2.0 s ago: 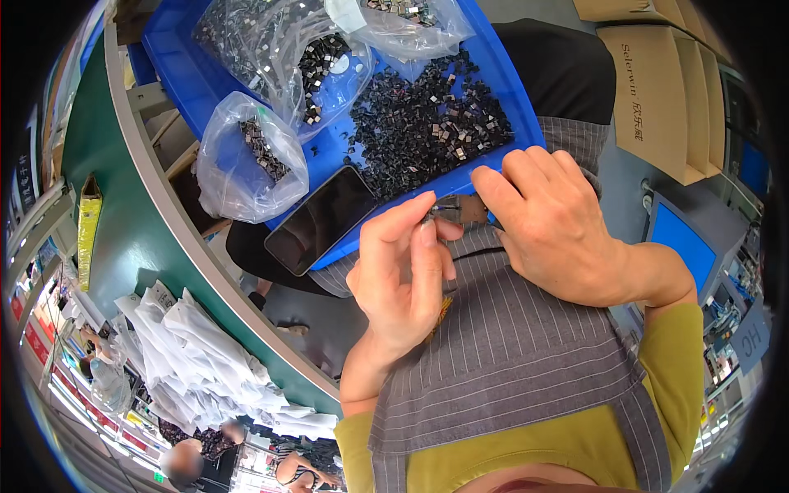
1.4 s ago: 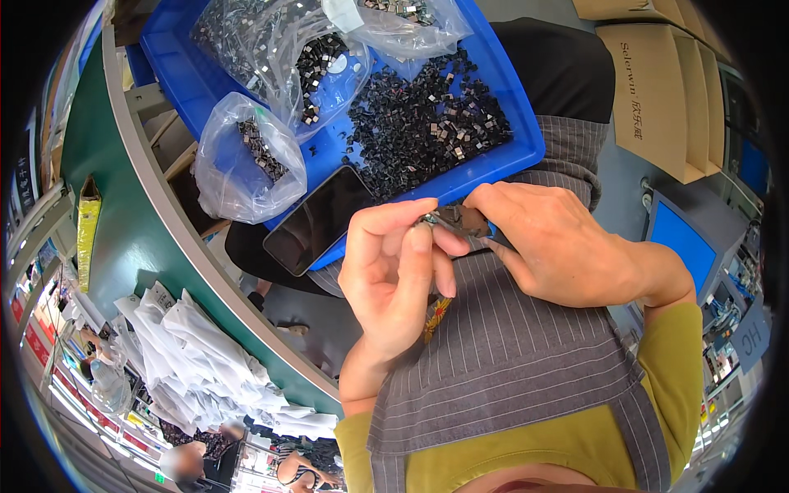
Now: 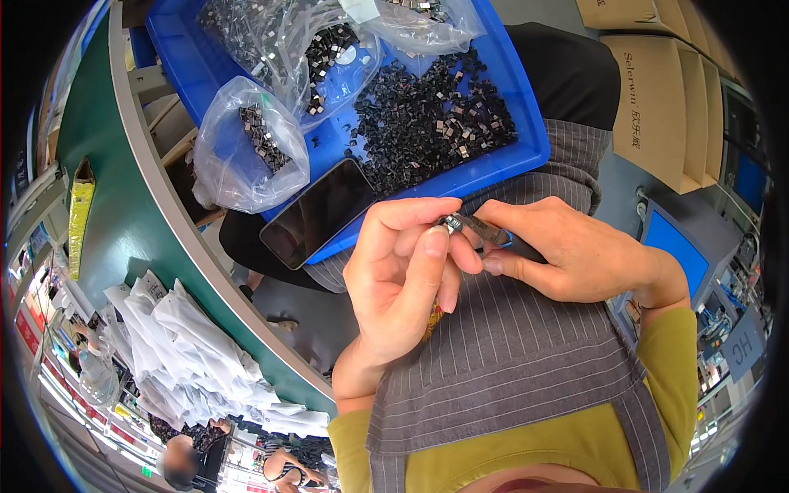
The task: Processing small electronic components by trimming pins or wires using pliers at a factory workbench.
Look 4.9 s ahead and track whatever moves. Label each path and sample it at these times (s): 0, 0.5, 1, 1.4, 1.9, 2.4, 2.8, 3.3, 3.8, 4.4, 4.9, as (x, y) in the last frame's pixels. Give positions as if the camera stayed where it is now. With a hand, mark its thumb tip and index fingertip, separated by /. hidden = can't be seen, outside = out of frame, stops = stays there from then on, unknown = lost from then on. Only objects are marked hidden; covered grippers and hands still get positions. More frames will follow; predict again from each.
black and blue cutting pliers: (503, 238) (500, 221) (487, 236) (487, 235) (485, 230) (482, 223) (496, 231) stops
small metal electronic component: (451, 223) (448, 216) (443, 229) (446, 227) (449, 217) (440, 210) (443, 224) (447, 222) (447, 225) (451, 223) (453, 227)
left hand: (432, 235)/(445, 198) (437, 229)/(446, 194) (424, 230)/(418, 178) (432, 230)/(416, 168) (442, 212)/(430, 159) (433, 210)/(440, 207) (443, 216)/(447, 213) (450, 214)/(452, 218) (447, 220)/(450, 224) (450, 222)/(448, 225) (451, 226)/(455, 234)
right hand: (492, 263)/(485, 237) (495, 235)/(487, 210) (479, 261)/(467, 243) (483, 268)/(464, 241) (476, 266)/(467, 238) (473, 253)/(475, 239) (485, 261)/(475, 228) (489, 263)/(477, 234) (487, 268)/(480, 237) (486, 269)/(483, 240) (484, 269)/(478, 234)

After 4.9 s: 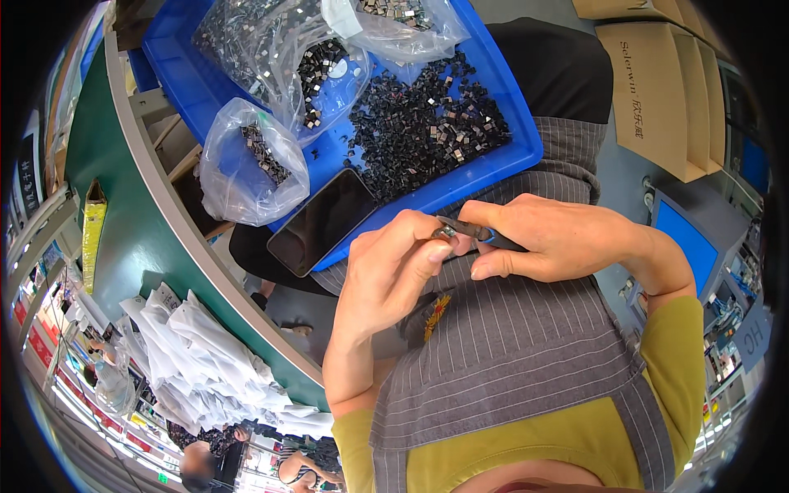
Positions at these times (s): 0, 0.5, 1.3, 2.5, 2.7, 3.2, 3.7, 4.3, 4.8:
black and blue cutting pliers: (487, 234) (486, 238) (491, 243) (488, 234) (486, 226) (484, 217) (483, 211) (487, 214) (489, 191)
small metal electronic component: (444, 233) (438, 242) (436, 249) (438, 246) (436, 240) (437, 232) (439, 228) (451, 218) (448, 213)
left hand: (441, 232)/(446, 239) (434, 230)/(436, 226) (441, 245)/(443, 239) (434, 243)/(439, 227) (426, 217)/(444, 207) (419, 194)/(432, 170) (429, 196)/(435, 166) (433, 206)/(417, 162) (427, 201)/(414, 164)
right hand: (474, 272)/(470, 237) (478, 270)/(475, 237) (492, 270)/(489, 241) (500, 241)/(491, 223) (498, 218)/(491, 209) (492, 206)/(486, 200) (489, 200)/(484, 192) (474, 242)/(472, 227) (481, 232)/(473, 227)

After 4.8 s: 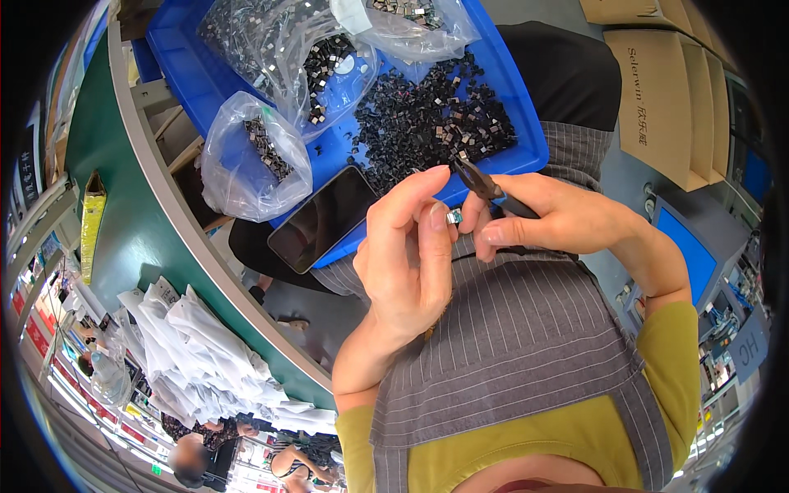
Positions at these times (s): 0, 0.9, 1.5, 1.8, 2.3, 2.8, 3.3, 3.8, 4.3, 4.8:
black and blue cutting pliers: (494, 195) (480, 126) (458, 142) (456, 142) (472, 155) (469, 207) (475, 211) (473, 203) (478, 204) (469, 193)
small metal electronic component: (454, 217) (446, 154) hidden hidden hidden hidden hidden hidden hidden hidden
small metal electronic component: hidden hidden hidden hidden (400, 162) (426, 218) (431, 214) (432, 205) (440, 203) hidden
left hand: (433, 203)/(422, 166) (435, 151)/(440, 129) (351, 93)/(353, 85) (337, 63)/(326, 60) (392, 154)/(395, 139) (421, 227)/(410, 204) (430, 221)/(422, 200) (431, 211)/(426, 193) (436, 200)/(452, 176) (432, 179)/(447, 163)
right hand: (485, 236)/(477, 231) (464, 144)/(454, 150) (471, 151)/(458, 124) (465, 150)/(456, 129) (466, 168)/(467, 146) (464, 222)/(447, 188) (470, 225)/(444, 184) (468, 222)/(451, 186) (468, 222)/(465, 194) (459, 211)/(469, 205)

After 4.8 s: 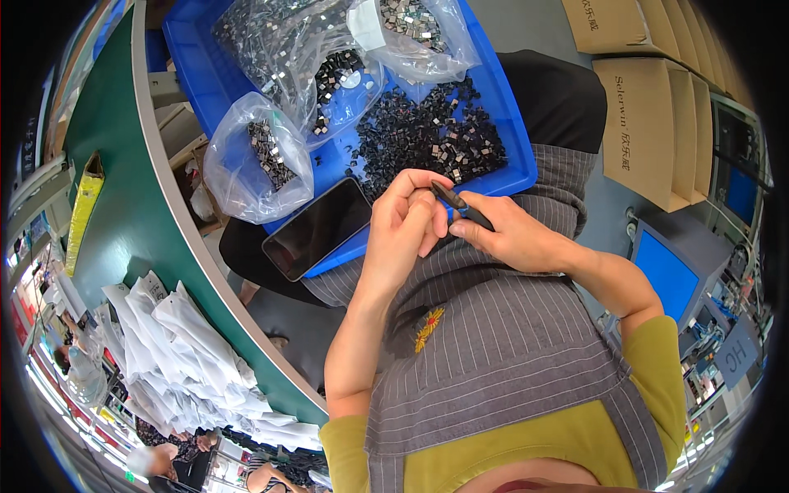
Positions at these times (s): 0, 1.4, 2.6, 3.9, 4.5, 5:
black and blue cutting pliers: (462, 207) (475, 228) (485, 227) stops
small metal electronic component: hidden (441, 211) (458, 220) (449, 218) (435, 221) (441, 219)
left hand: (430, 191)/(444, 177) (431, 213)/(426, 203) (439, 220)/(455, 184) (426, 208)/(431, 178) (437, 216)/(440, 216) (441, 215)/(440, 220)
right hand: (454, 224)/(462, 219) (470, 254)/(462, 223) (475, 250)/(468, 225) (475, 257)/(474, 237) (477, 262)/(469, 236) (485, 261)/(472, 233)

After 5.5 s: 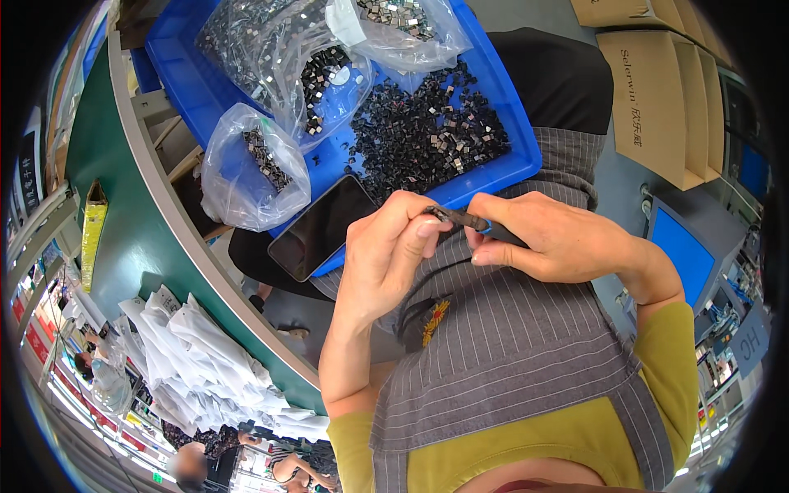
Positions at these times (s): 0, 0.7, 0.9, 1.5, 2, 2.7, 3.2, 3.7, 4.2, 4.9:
black and blue cutting pliers: (485, 226) (475, 198) (473, 185) (478, 209) (481, 214) (483, 216) (480, 212) (481, 212) (481, 213) (502, 192)
small metal electronic component: (434, 212) (420, 205) (422, 183) (421, 219) (421, 222) (426, 224) (426, 219) (427, 217) (426, 216) (405, 201)
left hand: (438, 216)/(442, 220) (404, 183)/(425, 186) (402, 178)/(414, 170) (398, 202)/(408, 194) (404, 218)/(403, 200) (409, 224)/(408, 206) (413, 218)/(412, 199) (416, 215)/(418, 198) (412, 214)/(413, 199) (385, 190)/(414, 191)
right hand: (477, 260)/(476, 231) (479, 205)/(489, 184) (473, 205)/(481, 177) (498, 200)/(479, 184) (516, 197)/(475, 166) (516, 202)/(478, 163) (516, 201)/(483, 165) (513, 200)/(484, 166) (509, 200)/(494, 178) (511, 188)/(508, 177)

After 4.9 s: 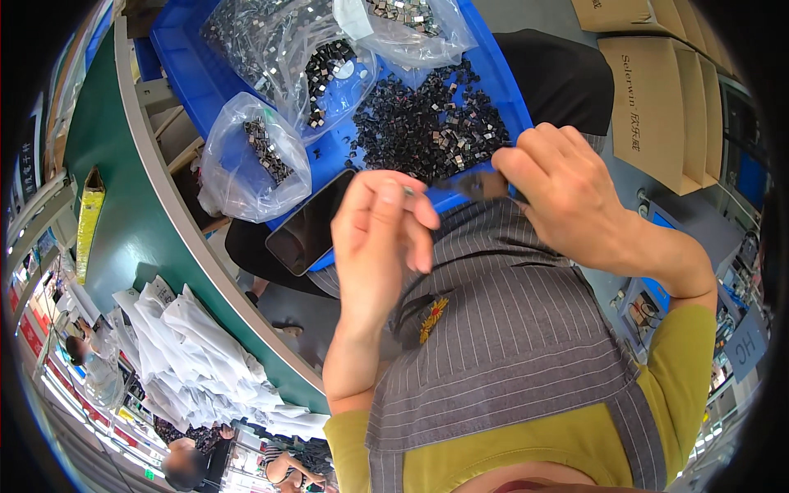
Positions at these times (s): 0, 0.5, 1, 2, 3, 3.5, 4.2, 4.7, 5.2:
black and blue cutting pliers: (505, 186) (498, 208) (497, 203) (475, 179) (474, 205) (472, 202) (479, 209) (473, 214) (480, 223)
small metal electronic component: (409, 191) (446, 199) (441, 195) hidden hidden hidden hidden hidden hidden
small metal electronic component: hidden hidden hidden hidden (433, 196) (440, 200) (443, 205) (434, 208) (436, 212)
left hand: (390, 179)/(419, 181) (424, 200)/(435, 181) (429, 203)/(429, 180) (336, 117)/(333, 108) (421, 210)/(412, 190) (429, 209)/(423, 185) (433, 204)/(452, 178) (428, 205)/(420, 153) (425, 213)/(422, 198)
right hand: (514, 182)/(512, 171) (496, 230)/(484, 200) (493, 218)/(475, 186) (471, 196)/(463, 172) (465, 217)/(449, 180) (465, 216)/(444, 174) (466, 224)/(456, 200) (466, 239)/(461, 224) (475, 250)/(464, 222)

